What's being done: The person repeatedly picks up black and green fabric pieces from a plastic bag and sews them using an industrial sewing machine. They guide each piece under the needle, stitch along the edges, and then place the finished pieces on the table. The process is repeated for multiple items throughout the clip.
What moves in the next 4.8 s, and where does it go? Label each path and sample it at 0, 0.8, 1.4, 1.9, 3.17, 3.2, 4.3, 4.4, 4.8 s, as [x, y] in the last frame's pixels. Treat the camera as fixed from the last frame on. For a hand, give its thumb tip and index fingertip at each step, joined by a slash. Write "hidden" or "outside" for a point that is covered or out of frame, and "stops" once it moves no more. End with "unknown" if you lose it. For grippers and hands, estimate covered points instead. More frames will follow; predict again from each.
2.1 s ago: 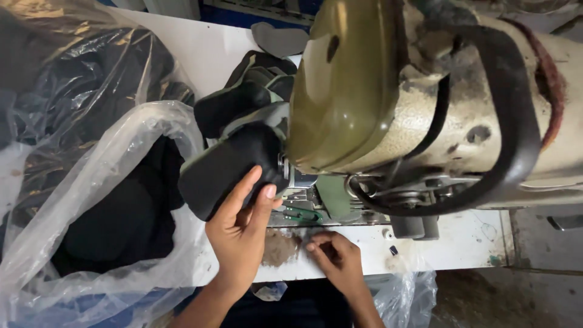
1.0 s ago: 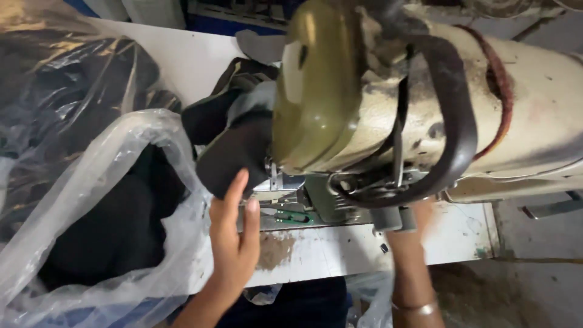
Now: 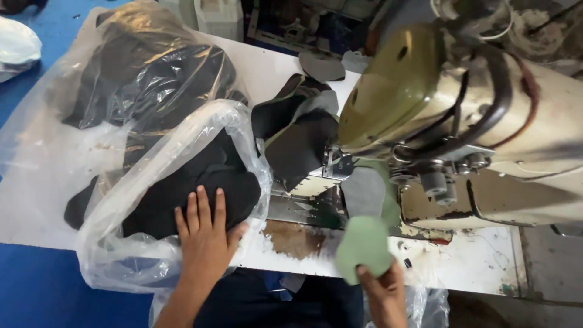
black fabric piece: [219, 196] [297, 292] [295, 283] [292, 283] [301, 229] [301, 223] [309, 148] [307, 145] [297, 143]
green fabric piece: [363, 249] [322, 277] [312, 261] [321, 271] [328, 198] [330, 190] [327, 162] [325, 158] [340, 152]
left hand: [238, 222]/[218, 190] [302, 289]/[297, 274] [294, 283]/[294, 266] [293, 284]/[290, 265] [324, 250]/[324, 232] [325, 243]/[325, 225] [306, 171]/[323, 146] [305, 165]/[322, 140] [315, 170]/[314, 132]
right hand: [362, 268]/[370, 251] [325, 294]/[319, 290] [323, 304]/[317, 307] [321, 304]/[331, 298] [336, 253]/[340, 241] [337, 246]/[342, 234] [530, 221]/[562, 225] [475, 245]/[494, 246] [328, 251]/[329, 249]

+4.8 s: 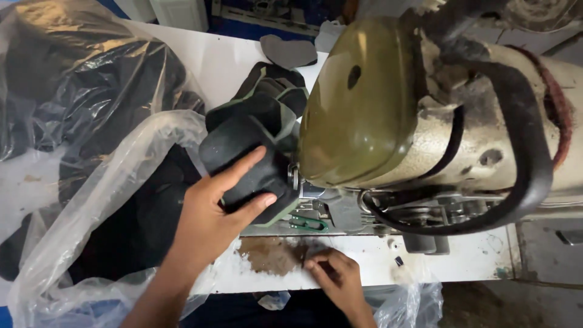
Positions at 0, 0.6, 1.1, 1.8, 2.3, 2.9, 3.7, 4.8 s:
bunch of sewn black and green pieces: [264, 87] [264, 87] [264, 87] [264, 87] [264, 87] [256, 61] [247, 71] [247, 71]
black fabric piece: [248, 168] [245, 182] [247, 170] [255, 201] [252, 166] [255, 171] stops
green fabric piece: [278, 215] [298, 199] [289, 200] [295, 195] hidden hidden hidden hidden
black fabric piece: [177, 219] [177, 219] [177, 219] [177, 219] [177, 219] [176, 222] [174, 227] [280, 295]
green fabric piece: [346, 211] [346, 211] [346, 211] [346, 211] [346, 211] [341, 202] [348, 220] outside
left hand: [273, 200]/[266, 153] [274, 206]/[268, 178] [280, 190]/[267, 165] [311, 226]/[272, 194] [266, 216]/[267, 193] [274, 135]/[278, 128] [175, 259]/[139, 244] [255, 309]/[256, 283]
right hand: [310, 265]/[312, 262] [308, 262]/[312, 259] [308, 260]/[313, 258] [528, 221]/[573, 231] [495, 217]/[519, 228] [342, 199]/[348, 192] [388, 208]/[392, 198] [306, 327]/[300, 326]

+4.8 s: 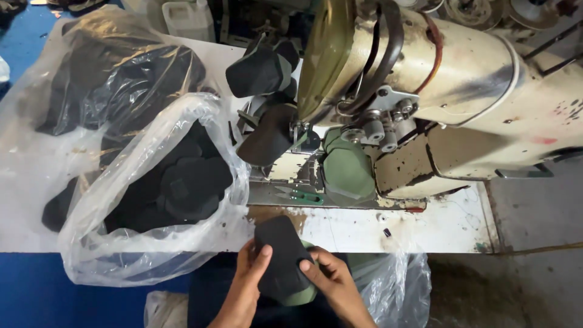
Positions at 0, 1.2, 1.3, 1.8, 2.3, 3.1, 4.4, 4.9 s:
black fabric piece: [282, 257] [270, 265] [267, 264] [269, 258] [275, 234] [274, 140] [259, 126] [259, 139]
green fabric piece: [299, 293] [297, 290] [295, 289] [296, 288] [297, 260] [291, 175] [288, 161] [298, 160]
left hand: [264, 248]/[263, 238] [265, 269]/[250, 233] [262, 268]/[246, 230] [263, 264]/[236, 222] [290, 256]/[292, 238] [280, 171]/[283, 140] [279, 154]/[265, 116] [288, 164]/[277, 142]
right hand: [304, 265]/[300, 267] [306, 269]/[309, 253] [305, 274]/[305, 256] [305, 273]/[305, 257] [311, 256]/[314, 241] [455, 177]/[461, 178] [315, 231]/[317, 229] [313, 228]/[316, 226]

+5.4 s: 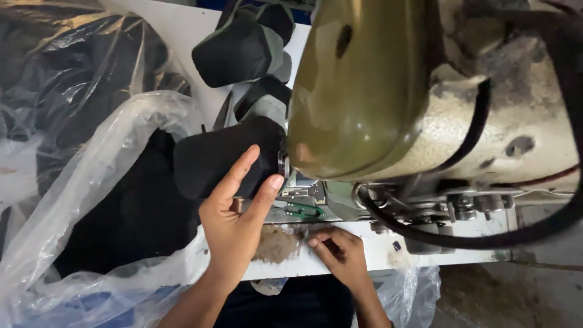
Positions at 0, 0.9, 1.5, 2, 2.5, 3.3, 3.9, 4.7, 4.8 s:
black fabric piece: [228, 159] [242, 186] [229, 156] stops
green fabric piece: [272, 168] [241, 126] hidden hidden hidden hidden hidden hidden hidden
black fabric piece: [155, 214] [155, 214] [155, 214] [155, 214] [152, 227] [262, 299] [266, 314] [264, 306] [265, 302]
green fabric piece: [343, 200] [343, 200] [337, 197] [332, 195] [335, 254] outside outside outside outside
left hand: [275, 181]/[257, 150] [311, 212]/[268, 176] [257, 202]/[253, 174] [212, 259]/[203, 244] [149, 233]/[142, 204] [258, 321]/[259, 299] [253, 322]/[245, 292] outside/[224, 297] outside/[269, 307]
right hand: [313, 243]/[316, 238] [508, 218]/[579, 214] [440, 202]/[468, 178] [358, 170]/[371, 159] [361, 238]/[361, 222] [308, 307]/[310, 300] [310, 309]/[317, 307] [308, 320]/[307, 299] [309, 319]/[308, 298]

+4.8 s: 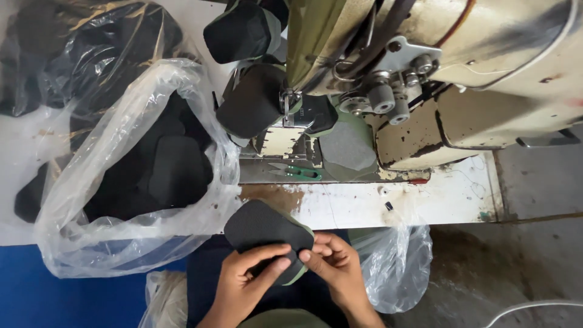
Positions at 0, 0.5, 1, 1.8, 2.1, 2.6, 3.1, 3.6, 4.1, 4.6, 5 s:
black fabric piece: [268, 241] [269, 155] [262, 114] [257, 96] [247, 91] [244, 105] [244, 99] [245, 112] [259, 108] [246, 88] [248, 96]
green fabric piece: [293, 221] [280, 95] [283, 106] [278, 99] [289, 85] [291, 86] [287, 88] [289, 93] [271, 36] hidden hidden
left hand: [280, 259]/[273, 236] [291, 170]/[282, 141] [270, 144]/[274, 111] [264, 138]/[276, 107] [277, 129]/[265, 95] [272, 129]/[265, 108] [274, 126]/[262, 106] [278, 146]/[266, 122] [311, 149]/[276, 117] [257, 128]/[262, 117] [257, 209]/[260, 195]
right hand: [307, 256]/[306, 240] [307, 177]/[315, 158] unknown

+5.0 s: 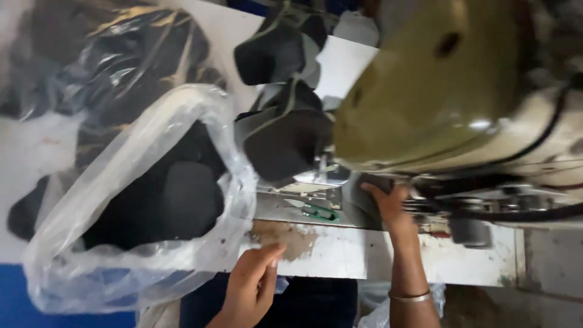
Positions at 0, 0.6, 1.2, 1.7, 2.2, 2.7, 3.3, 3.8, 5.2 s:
black fabric piece: [193, 199] [185, 222] [272, 284] [275, 295] [277, 299] [283, 239] [282, 162] [282, 151] [262, 159]
green fabric piece: [366, 196] [330, 252] [303, 270] [292, 257] outside [305, 214] [291, 216] [268, 202] [311, 189]
left hand: [270, 260]/[274, 244] [195, 240]/[177, 233] [267, 296]/[275, 286] [273, 307]/[269, 293] [279, 322]/[251, 282] [310, 266]/[305, 240] [288, 203]/[297, 166] [275, 186]/[299, 153] [302, 180]/[290, 152]
right hand: [362, 185]/[376, 174] [365, 279]/[348, 263] [305, 323]/[307, 312] [314, 321]/[317, 318] [317, 321]/[334, 310] [332, 260]/[350, 251] [510, 238]/[553, 250] [507, 258]/[538, 271] [329, 252]/[334, 248]

